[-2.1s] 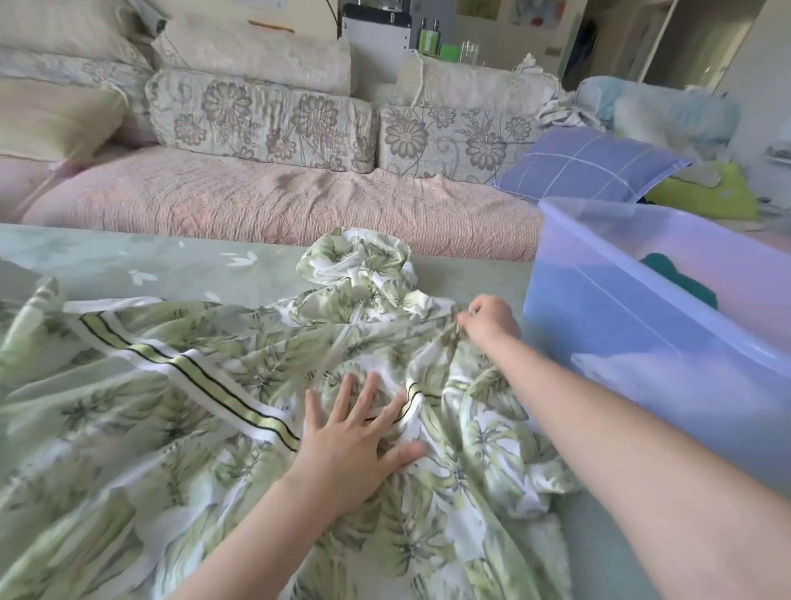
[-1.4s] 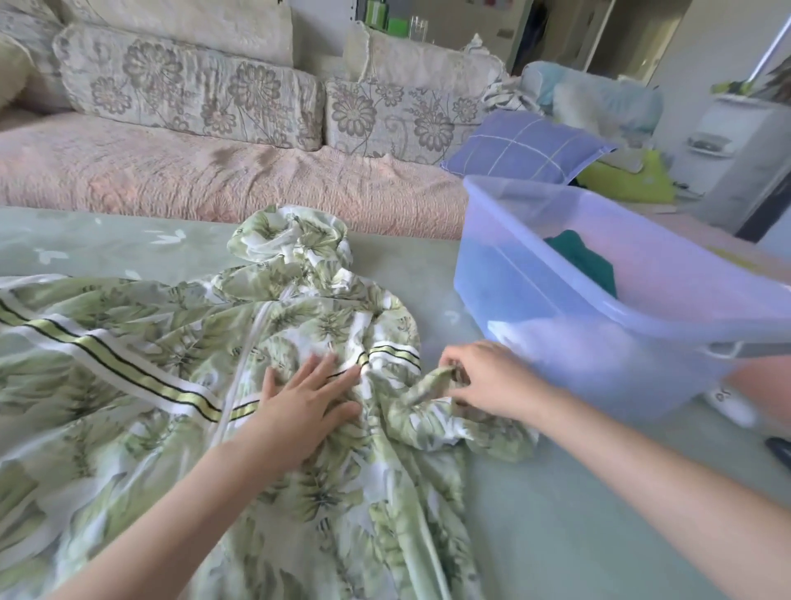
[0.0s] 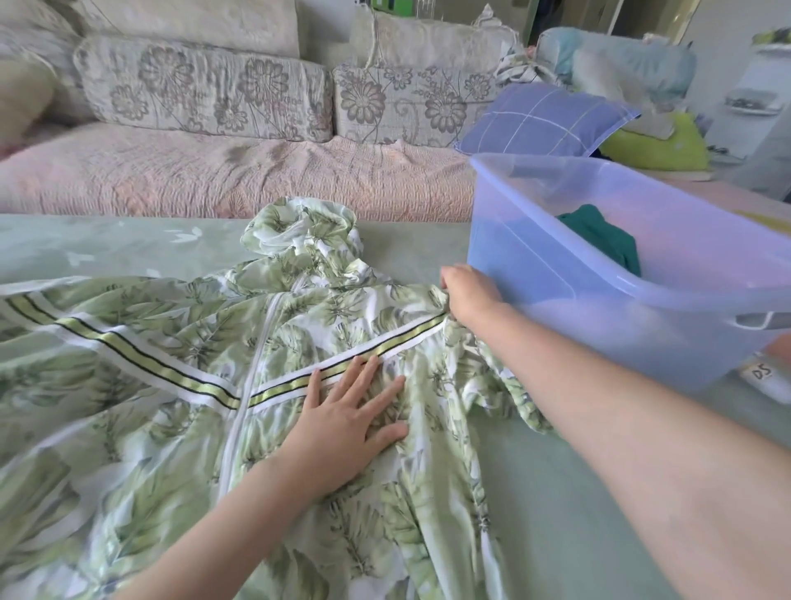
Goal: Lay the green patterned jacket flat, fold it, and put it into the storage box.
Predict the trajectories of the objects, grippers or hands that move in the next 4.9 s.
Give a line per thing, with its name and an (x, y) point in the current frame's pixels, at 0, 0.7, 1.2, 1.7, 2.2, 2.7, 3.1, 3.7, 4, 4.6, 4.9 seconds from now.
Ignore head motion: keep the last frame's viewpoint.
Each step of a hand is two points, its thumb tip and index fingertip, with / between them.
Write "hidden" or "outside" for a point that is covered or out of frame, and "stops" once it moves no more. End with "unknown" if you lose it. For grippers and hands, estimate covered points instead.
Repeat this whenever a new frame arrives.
green leaf-patterned hooded jacket: (235, 427) (238, 437) (231, 469) (223, 476) (231, 465) (242, 456) (253, 468) (268, 450) (263, 460) (255, 456) (242, 441)
left hand: (408, 426)/(406, 367) (412, 449)/(409, 374) (390, 544)/(396, 445) (388, 578)/(390, 444) (414, 563)/(397, 434) (503, 515)/(477, 434) (531, 459)/(528, 385) (493, 423)/(519, 374) (495, 430)/(520, 420) (477, 436)/(507, 419) (494, 438)/(517, 428)
right hand: (458, 297)/(446, 283) (485, 327)/(464, 302) (487, 433)/(503, 436) (473, 464)/(513, 466) (508, 421)/(516, 401) (598, 439)/(571, 439) (753, 495)/(746, 505) (747, 461)/(735, 456) (740, 439)/(716, 426) (564, 383)/(535, 352) (527, 348)/(506, 336)

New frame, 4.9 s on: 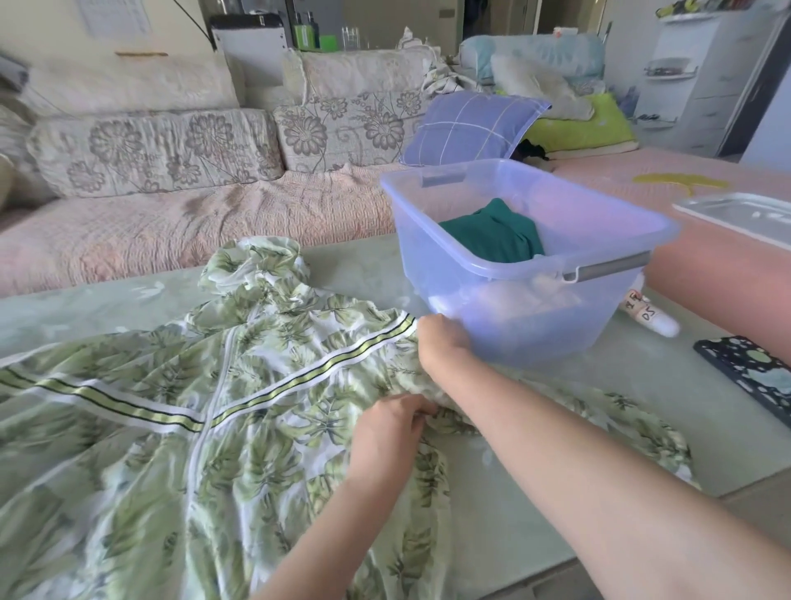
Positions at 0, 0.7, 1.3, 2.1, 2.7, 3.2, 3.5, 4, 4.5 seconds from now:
green leaf-patterned hooded jacket: (204, 452) (214, 467) (231, 480) (220, 461) (220, 452) (228, 420) (235, 412) (208, 396) (181, 419)
left hand: (416, 410)/(436, 398) (354, 410)/(334, 372) (227, 465)/(212, 411) (167, 419)/(140, 380) (143, 427)/(126, 411) (179, 403)/(185, 399) (201, 415)/(203, 394) (197, 413)/(207, 405) (137, 369)/(137, 363)
right hand: (443, 331)/(431, 325) (358, 383)/(365, 351) (349, 393)/(358, 351) (182, 324)/(181, 293) (182, 337)/(171, 334) (234, 258)/(241, 242) (250, 263)/(297, 228) (203, 187)/(211, 179) (268, 356)/(290, 315)

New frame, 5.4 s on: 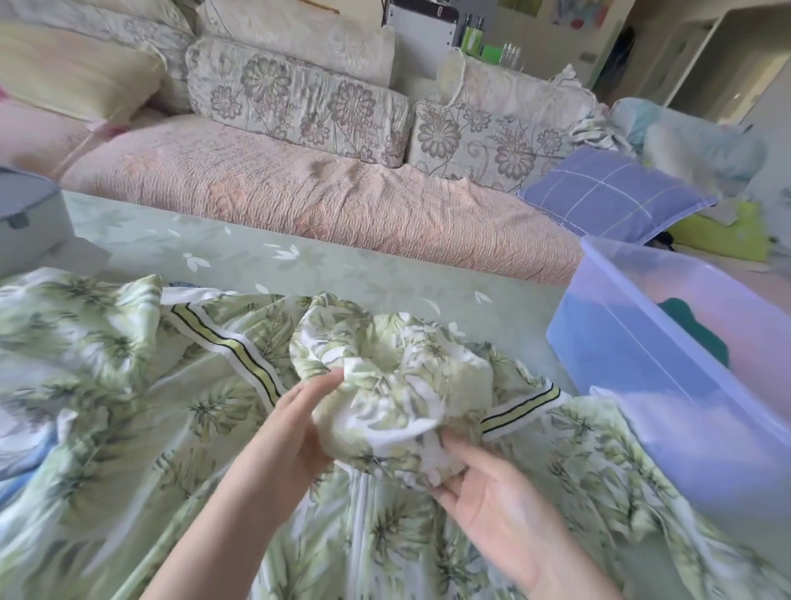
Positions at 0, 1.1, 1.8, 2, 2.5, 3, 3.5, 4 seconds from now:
green leaf-patterned hooded jacket: (358, 482) (348, 479) (362, 453) (361, 442) (339, 435) (288, 438) (322, 454) (343, 473)
left hand: (351, 375)/(368, 383) (304, 386)/(291, 348) (406, 483)/(392, 394) (407, 455)/(385, 451) (385, 445)/(352, 418) (360, 443)/(344, 430) (304, 401)/(294, 389) (263, 429)/(260, 386)
right hand: (423, 447)/(408, 432) (482, 400)/(474, 396) (479, 324)/(495, 327) (478, 303)/(492, 303) (381, 288)/(389, 294) (287, 271)/(299, 275) (396, 320)/(410, 311) (423, 439)/(429, 410)

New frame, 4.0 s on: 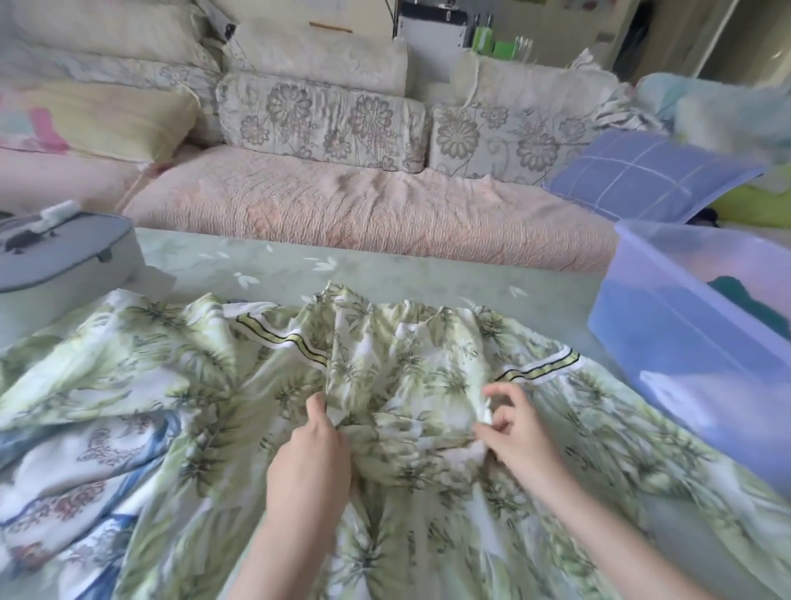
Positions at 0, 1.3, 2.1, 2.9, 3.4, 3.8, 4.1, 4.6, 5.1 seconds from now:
green leaf-patterned hooded jacket: (402, 464) (355, 475) (306, 447) (252, 463) (279, 343) (255, 446) (262, 427) (368, 416) (338, 427)
left hand: (327, 425)/(320, 387) (283, 364)/(286, 335) (164, 387)/(123, 346) (91, 377)/(38, 361) unknown
right hand: (474, 429)/(478, 401) (371, 378)/(381, 339) (250, 325)/(235, 326) outside outside outside (205, 206)/(209, 181) (386, 337)/(414, 348) (401, 312)/(393, 315)

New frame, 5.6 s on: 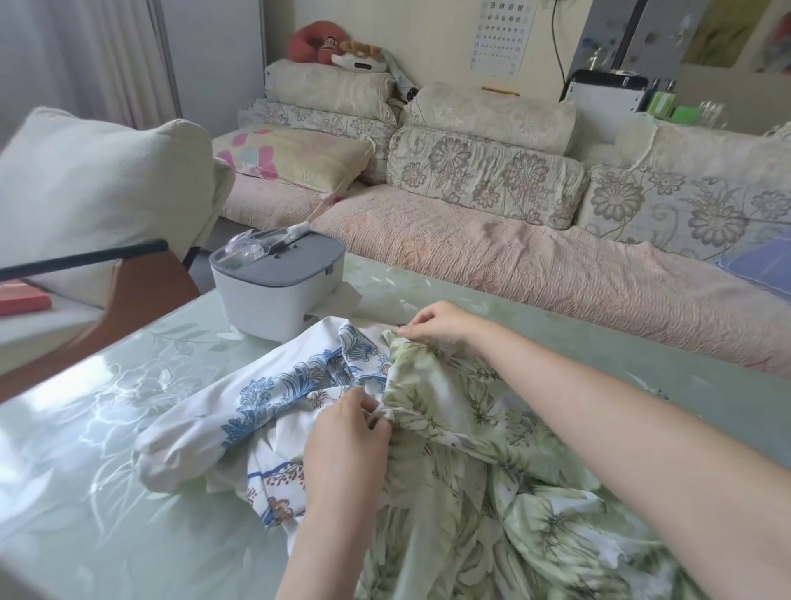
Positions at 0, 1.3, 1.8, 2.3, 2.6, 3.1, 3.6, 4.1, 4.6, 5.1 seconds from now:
green leaf-patterned hooded jacket: (507, 495) (537, 502) (611, 537) (611, 568) (628, 583) outside outside (556, 545) (564, 556) (558, 557)
left hand: (377, 413)/(377, 412) (481, 426)/(462, 375) (575, 450)/(542, 406) outside outside outside outside/(716, 488) (572, 392)/(544, 384) (590, 408)/(584, 366) (606, 456)/(574, 398)
right hand: (388, 327)/(403, 336) (552, 454)/(548, 409) outside/(782, 489) outside outside outside outside (769, 451)/(769, 455) (728, 461)/(726, 416) (729, 518)/(720, 466)

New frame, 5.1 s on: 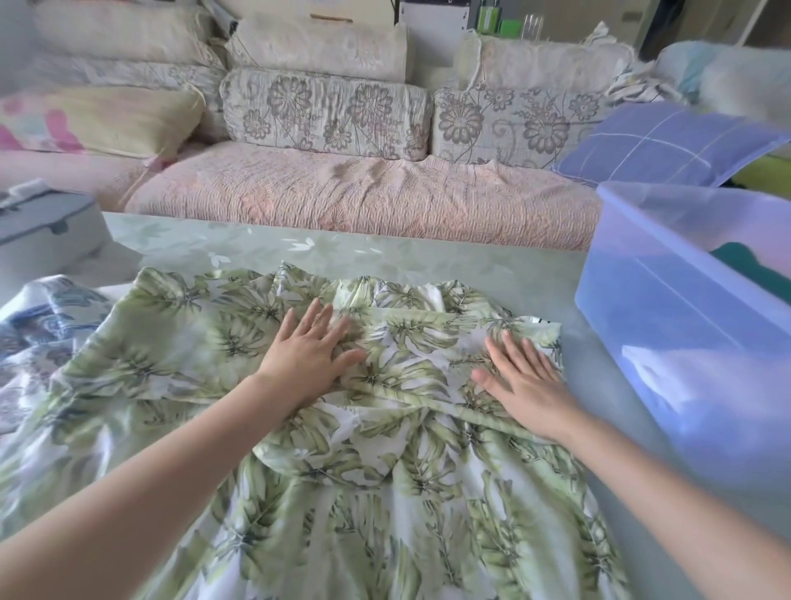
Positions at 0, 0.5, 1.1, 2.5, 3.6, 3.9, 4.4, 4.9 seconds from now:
green leaf-patterned hooded jacket: (346, 452) (335, 458) (315, 473) (398, 447) (392, 435) (390, 434) (396, 478) (404, 569)
left hand: (369, 348)/(353, 304) (357, 362)/(350, 312) (102, 393)/(47, 339) (337, 548)/(348, 440) (327, 453)/(314, 436) (325, 450)/(310, 418) (295, 464)/(288, 396) outside
right hand: (475, 370)/(485, 331) (443, 364)/(456, 317) (238, 310)/(275, 293) (362, 308)/(374, 277) (285, 272)/(301, 274) (315, 270)/(320, 261) (285, 273)/(292, 257) outside/(223, 563)

